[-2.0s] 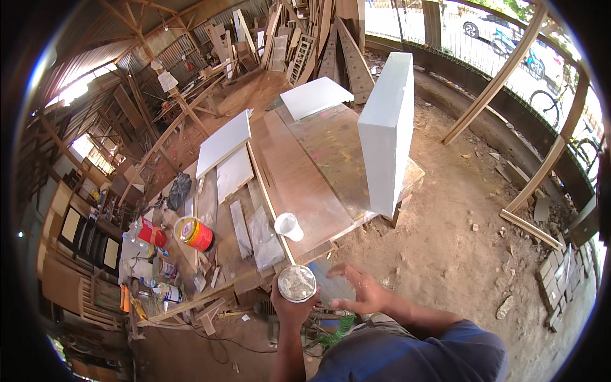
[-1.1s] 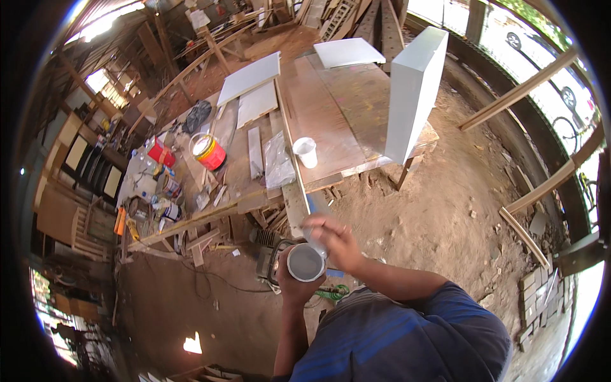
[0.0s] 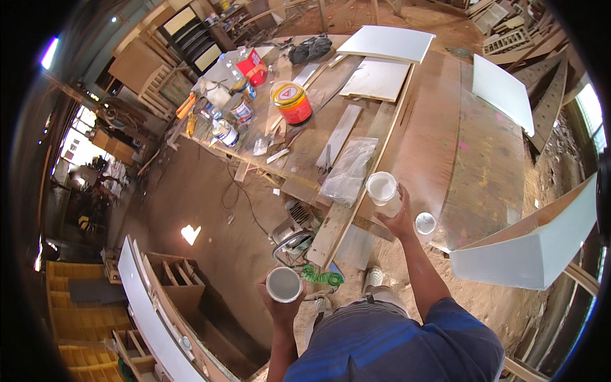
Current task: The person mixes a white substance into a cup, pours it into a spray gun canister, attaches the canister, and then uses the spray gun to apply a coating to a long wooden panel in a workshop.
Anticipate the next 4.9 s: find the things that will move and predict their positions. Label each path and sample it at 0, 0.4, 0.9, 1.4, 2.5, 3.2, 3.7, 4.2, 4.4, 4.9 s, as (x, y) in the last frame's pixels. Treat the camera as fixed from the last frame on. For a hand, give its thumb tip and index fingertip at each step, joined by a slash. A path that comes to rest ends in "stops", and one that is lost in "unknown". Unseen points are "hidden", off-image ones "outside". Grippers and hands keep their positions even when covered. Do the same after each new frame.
spray gun with metal canister: (284, 285) (285, 286) (289, 281) (292, 282) (259, 292) (256, 294) (259, 295) (264, 295) (268, 292) (277, 281)
white plastic cup: (384, 192) (381, 187) (370, 204) (300, 283) (233, 305) (222, 303) (230, 304) (239, 305) (254, 300) (306, 279)
green coiled air hose: (322, 277) (326, 275) (323, 276) hidden (240, 310) (261, 326) (263, 326) (267, 327) (273, 324) (302, 311)
left hand: (306, 285)/(278, 271) (306, 287)/(280, 274) (312, 281)/(284, 264) (307, 288)/(282, 267) (273, 298)/(247, 280) (271, 303)/(243, 283) (274, 304)/(247, 284) (279, 303)/(254, 283) (284, 302)/(260, 281) (297, 290)/(271, 270)
right hand: (378, 213)/(400, 185) (368, 198)/(387, 177) (359, 221)/(374, 190) (323, 295)/(322, 248) (269, 309)/(251, 278) (259, 309)/(235, 278) (263, 310)/(241, 279) (269, 311)/(249, 283) (279, 308)/(262, 276) (309, 295)/(314, 256)

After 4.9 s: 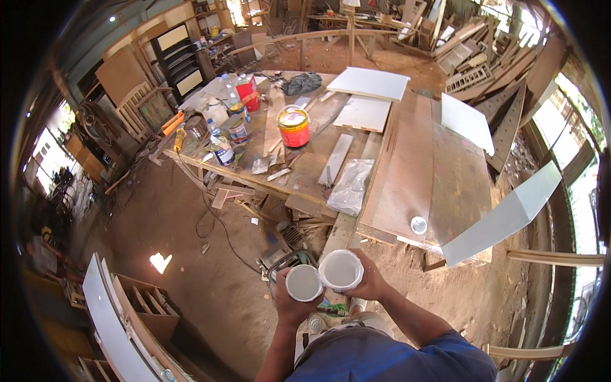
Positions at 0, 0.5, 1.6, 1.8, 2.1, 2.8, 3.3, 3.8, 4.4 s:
spray gun with metal canister: (304, 283) (306, 279) (302, 273) (302, 273) (303, 274) (302, 287) (280, 310) (267, 320) (282, 337)
round metal canister lid: (418, 225) (418, 225) (418, 225) (414, 227) (413, 227) (292, 284) (253, 323) (235, 343) (261, 365)
white plastic cup: (341, 270) (397, 199) (399, 188) stops
green coiled air hose: (333, 309) (347, 281) (346, 273) (341, 275) (339, 277) (313, 312) (294, 336) (285, 352) hidden
left hand: (325, 289)/(297, 272) (329, 281)/(302, 266) (322, 277)/(298, 261) (323, 278)/(299, 261) (324, 279)/(301, 261) (319, 289)/(287, 273) (295, 311)/(264, 297) (284, 324)/(250, 310) (300, 337)/(260, 328)
right hand: (337, 292)/(340, 253) (383, 209)/(400, 192) (405, 226)/(416, 208) (410, 240)/(413, 220) (411, 237)/(414, 219) (310, 301)/(311, 274) (283, 330)/(256, 309) (273, 339)/(241, 334) (296, 347)/(270, 359)

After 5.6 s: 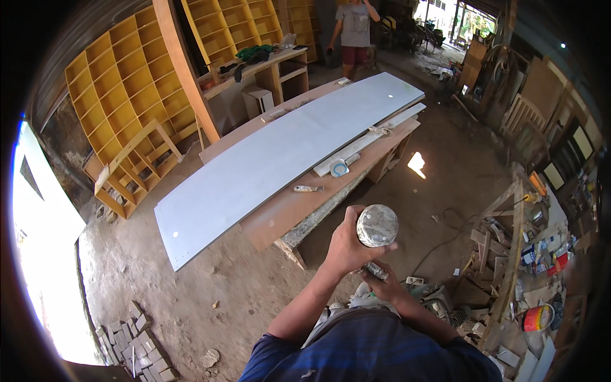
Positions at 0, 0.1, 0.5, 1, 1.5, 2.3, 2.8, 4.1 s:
spray gun with metal canister: (375, 244) (381, 237) (437, 191) (460, 158) (473, 125) (430, 95) (427, 96) (422, 85)
round metal canister lid: (378, 225) (384, 220) (453, 177) (471, 151) (482, 119) (430, 87) (425, 89) (418, 78)
green coiled air hose: hidden hidden (413, 248) (452, 196) (458, 154) (449, 117) (450, 112) (449, 101)
left hand: (394, 248)/(368, 211) (394, 248)/(369, 202) (372, 202)/(364, 211) (445, 174)/(446, 168) (450, 128)/(451, 127) (395, 110)/(398, 118) (409, 113)/(410, 121) (411, 117)/(413, 124)
right hand: (360, 274)/(356, 269) (365, 265)/(362, 260) (418, 211)/(421, 207) (441, 173)/(452, 165) (453, 135)/(462, 129) (431, 101)/(430, 99) (430, 101)/(428, 101) (429, 91)/(426, 90)

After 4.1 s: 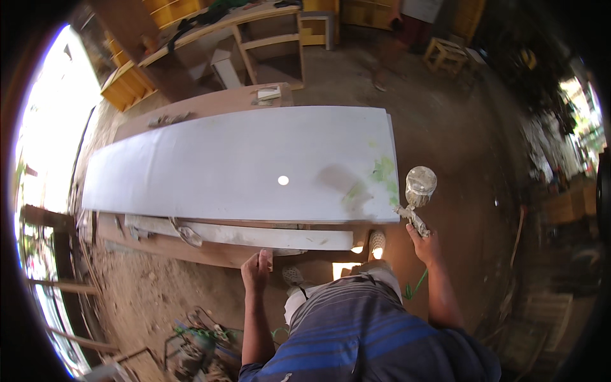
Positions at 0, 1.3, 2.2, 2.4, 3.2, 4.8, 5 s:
spray gun with metal canister: (416, 200) (435, 169) (439, 196) (435, 180) (434, 172) (173, 270) (172, 261)
round metal canister lid: (421, 180) (437, 149) (435, 178) (433, 160) (437, 151) (160, 254) (156, 246)
green coiled air hose: (413, 287) (325, 314) (334, 306) (336, 309) (333, 316) (185, 349) (195, 343)
left hand: (263, 251)/(268, 257) (348, 265)/(348, 278) (356, 252)/(354, 265) (355, 255)/(354, 266) (355, 256)/(352, 262) (220, 356)/(218, 357) (213, 352)/(209, 351)
right hand: (408, 227)/(411, 216) (438, 191)/(433, 181) (448, 213)/(440, 202) (443, 199)/(436, 188) (436, 193)/(428, 181) (188, 287)/(184, 282) (186, 279)/(188, 278)

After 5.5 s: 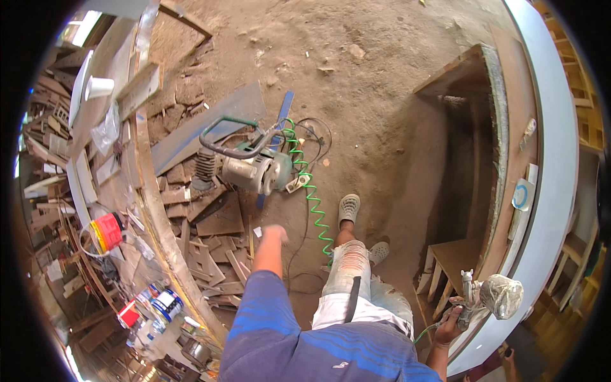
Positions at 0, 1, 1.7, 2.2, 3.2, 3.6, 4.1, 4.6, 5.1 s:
spray gun with metal canister: (484, 298) (446, 380) outside outside (465, 376) (472, 375) (461, 377) (469, 376) (459, 378)
round metal canister lid: (508, 297) outside outside outside (475, 373) (481, 373) (470, 373) (478, 373) (469, 374)
green coiled air hose: (315, 205) (364, 301) (374, 338) (388, 360) (398, 376) (402, 377) stops
left hand: (285, 243)/(278, 240) (343, 286)/(336, 274) (338, 329)/(345, 318) (360, 340)/(356, 332) (378, 365)/(374, 362) (382, 365)/(378, 362) stops
right hand: (460, 305)/(457, 297) (432, 381)/(440, 376) outside outside (456, 381)/(460, 377) (462, 379)/(466, 374) outside/(457, 379) (459, 380)/(464, 375) outside/(454, 379)

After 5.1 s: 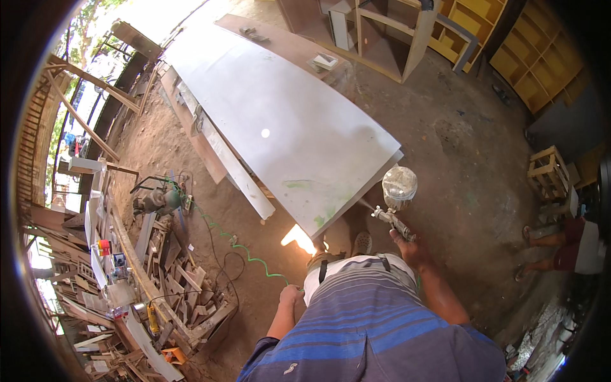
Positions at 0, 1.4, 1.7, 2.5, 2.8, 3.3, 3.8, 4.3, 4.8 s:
spray gun with metal canister: (395, 206) (428, 168) (416, 176) (431, 178) (389, 210) (405, 192) (357, 217) (377, 199) (336, 219)
round metal canister lid: (400, 182) (439, 145) (425, 152) (443, 155) (393, 189) (415, 169) (356, 193) (386, 177) (344, 200)
green coiled air hose: (243, 250) (240, 252) (240, 251) (240, 251) (240, 251) (239, 255) (236, 256) (232, 252) (222, 240)
left hand: (303, 293)/(299, 289) (303, 294)/(300, 293) (303, 292)/(300, 290) (302, 292)/(300, 291) (303, 292)/(301, 290) (305, 296)/(304, 294) (304, 298)/(304, 296) (294, 296)/(295, 293) (270, 282)/(272, 281)
right hand: (392, 232)/(392, 218) (414, 189)/(415, 184) (406, 200)/(408, 191) (416, 201)/(417, 201) (389, 239)/(388, 225) (394, 221)/(394, 207) (361, 245)/(357, 229) (370, 229)/(371, 216) (330, 245)/(331, 229)

